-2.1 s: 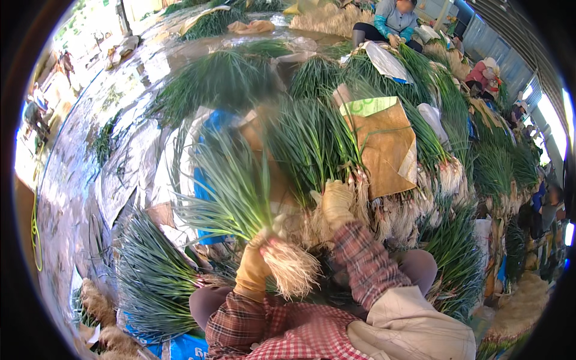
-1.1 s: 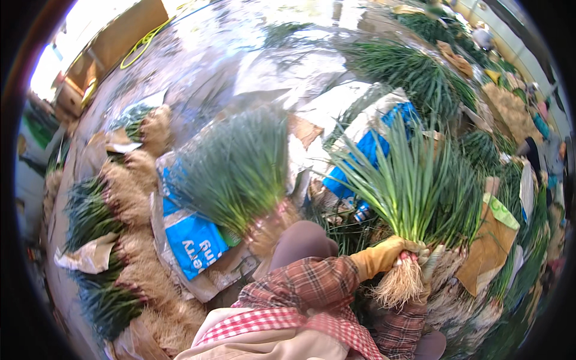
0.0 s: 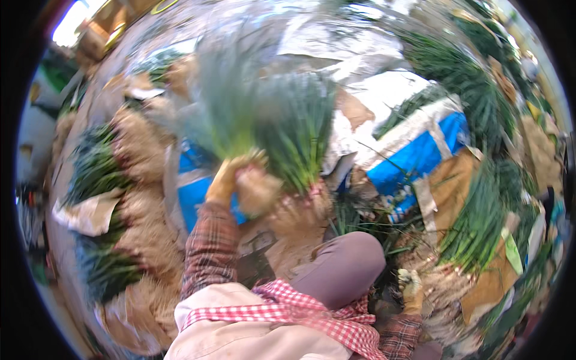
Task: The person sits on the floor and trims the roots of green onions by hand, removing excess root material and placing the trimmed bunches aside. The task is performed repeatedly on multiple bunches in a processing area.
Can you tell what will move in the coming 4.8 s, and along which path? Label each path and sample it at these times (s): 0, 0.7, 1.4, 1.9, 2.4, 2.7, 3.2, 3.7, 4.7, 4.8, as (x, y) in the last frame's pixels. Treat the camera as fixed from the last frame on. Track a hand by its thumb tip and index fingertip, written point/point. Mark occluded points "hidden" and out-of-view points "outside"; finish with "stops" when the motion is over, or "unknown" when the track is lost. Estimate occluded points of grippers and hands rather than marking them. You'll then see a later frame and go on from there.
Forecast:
bunch of green onions: (236, 139) (281, 165) hidden hidden hidden hidden hidden hidden hidden hidden
bunch of green onions: hidden hidden (426, 237) (442, 241) (455, 228) (464, 218) (448, 245) (468, 228) (438, 253) (433, 247)
left hand: (247, 156)/(258, 151) (282, 148)/(278, 126) (452, 240)/(460, 232) (432, 259)/(423, 263) (442, 242)/(433, 251) (454, 237)/(457, 230) (443, 256)/(439, 265) (462, 237)/(463, 241) (439, 271)/(428, 281) (433, 272)/(421, 280)
right hand: (415, 269)/(403, 271) (432, 241)/(437, 248) (393, 264)/(390, 272) (414, 279)/(406, 275) (388, 266)/(387, 273) (447, 263)/(449, 267) (399, 284)/(399, 290) (384, 278)/(384, 284) (443, 271)/(425, 269) (442, 262)/(424, 260)

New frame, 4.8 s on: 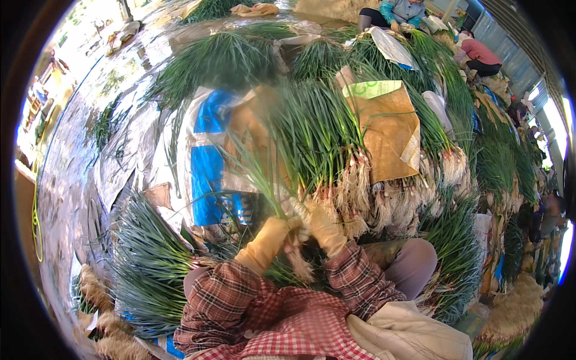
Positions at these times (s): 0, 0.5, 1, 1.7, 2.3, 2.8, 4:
bunch of green onions: (275, 205) (285, 201) (275, 199) (275, 196) (274, 198) (252, 181) (280, 202)
left hand: (302, 216)/(305, 230) (292, 214)/(297, 226) (302, 228)/(309, 225) (295, 212)/(309, 223) (283, 206)/(290, 219) (278, 194)/(294, 194) (300, 219)/(305, 224)
right hand: (298, 201)/(290, 216) (306, 229)/(299, 238) (334, 196)/(337, 201) (295, 199)/(278, 210) (276, 199)/(272, 191) (331, 192)/(335, 199) (306, 200)/(297, 209)

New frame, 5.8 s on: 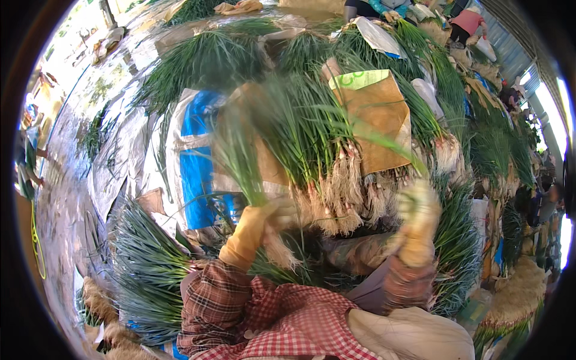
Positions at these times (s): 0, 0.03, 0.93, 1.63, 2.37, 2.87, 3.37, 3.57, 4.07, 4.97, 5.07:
bunch of green onions: (252, 187) (251, 187) (246, 185) (247, 182) (261, 194) (250, 188) (250, 188) (261, 192) (236, 189) (277, 202) (275, 202)
single green onion stalk: (400, 151) (425, 148) hidden hidden hidden hidden hidden hidden hidden hidden hidden
left hand: (278, 201)/(289, 205) (276, 199)/(287, 201) (266, 186)/(281, 184) (268, 185)/(278, 184) (273, 209)/(277, 214) (263, 190)/(279, 184) (261, 191)/(276, 187) (277, 205)/(289, 208) (254, 192)/(266, 195) (298, 219)/(304, 231) (294, 222)/(298, 233)
right hand: (408, 191)/(395, 195) (436, 194)/(423, 195) (287, 208)/(292, 211) (321, 236)/(325, 223) (283, 224)/(284, 222) (275, 214)/(262, 210) (302, 224)/(288, 234) (279, 186)/(271, 194) (291, 265)/(305, 262) (297, 210)/(290, 221) (294, 213)/(283, 221)

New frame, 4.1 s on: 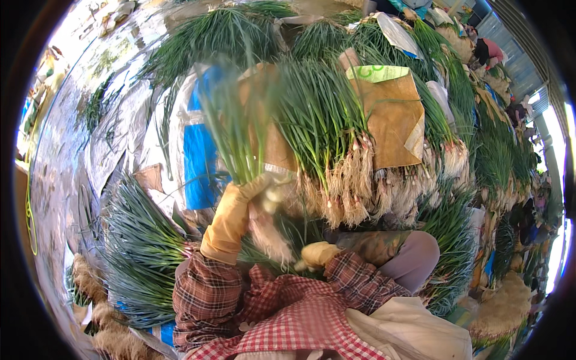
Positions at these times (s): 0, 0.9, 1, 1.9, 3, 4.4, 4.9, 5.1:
bunch of green onions: (248, 171) (286, 188) (284, 188) (258, 171) (247, 164) (258, 172) (268, 174) (275, 173)
left hand: (267, 175)/(279, 179) (307, 208)/(312, 220) (302, 210)/(305, 222) (288, 182)/(297, 186) (268, 176)/(283, 180) (274, 185)/(281, 185) (288, 187)/(301, 183) (294, 192)/(306, 189)
right hand: (291, 254)/(305, 252) (306, 198)/(297, 209) (302, 200)/(289, 208) (323, 171)/(327, 175) (300, 225)/(310, 225) (359, 149)/(363, 152) (354, 152)/(357, 154) (317, 197)/(324, 202)

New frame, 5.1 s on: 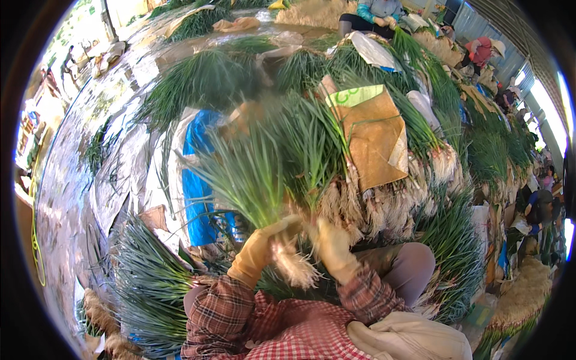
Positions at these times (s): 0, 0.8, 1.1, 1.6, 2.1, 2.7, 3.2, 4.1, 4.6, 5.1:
bunch of green onions: (265, 207) (249, 208) (248, 203) (275, 211) (267, 214) (267, 205) (265, 211) (271, 208) (269, 212) (242, 203)
left hand: (283, 222)/(296, 219) (262, 222)/(272, 218) (259, 213)/(265, 208) (290, 224)/(303, 221) (279, 228)/(288, 234) (283, 219)/(296, 217) (280, 223)/(288, 226) (286, 220)/(293, 224) (284, 228)/(292, 225) (254, 216)/(266, 207)
right hand: (307, 224)/(316, 228) (295, 273)/(295, 268) (348, 159)/(354, 160) (306, 251)/(304, 244) (296, 198)/(292, 210) (305, 236)/(301, 230) (293, 221)/(274, 225) (312, 238)/(311, 238) (297, 206)/(287, 219) (318, 204)/(332, 204)

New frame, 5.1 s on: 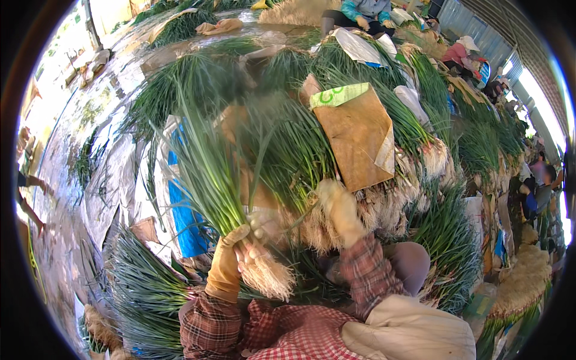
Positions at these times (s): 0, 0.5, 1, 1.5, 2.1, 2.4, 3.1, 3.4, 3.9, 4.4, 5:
bunch of green onions: (229, 214) (206, 211) (229, 215) (244, 220) (245, 222) (247, 223) (229, 214) (235, 219) (252, 223) (248, 226) (222, 215)
left hand: (242, 227)/(254, 216) (220, 217)/(231, 203) (240, 225)/(248, 218) (258, 227)/(272, 221) (261, 232)/(268, 241) (263, 232)/(271, 236) (241, 227)/(255, 218) (252, 225)/(264, 222) (270, 236)/(279, 236) (260, 239)/(269, 235) (224, 226)/(238, 213)
right hand: (308, 208)/(322, 206) (291, 204)/(310, 181) (318, 181)/(317, 188) (287, 258)/(280, 255) (270, 215)/(262, 221) (272, 224)/(262, 229) (330, 172)/(333, 175) (321, 218)/(321, 212) (295, 276)/(290, 269) (276, 211)/(267, 222) (294, 245)/(303, 242)

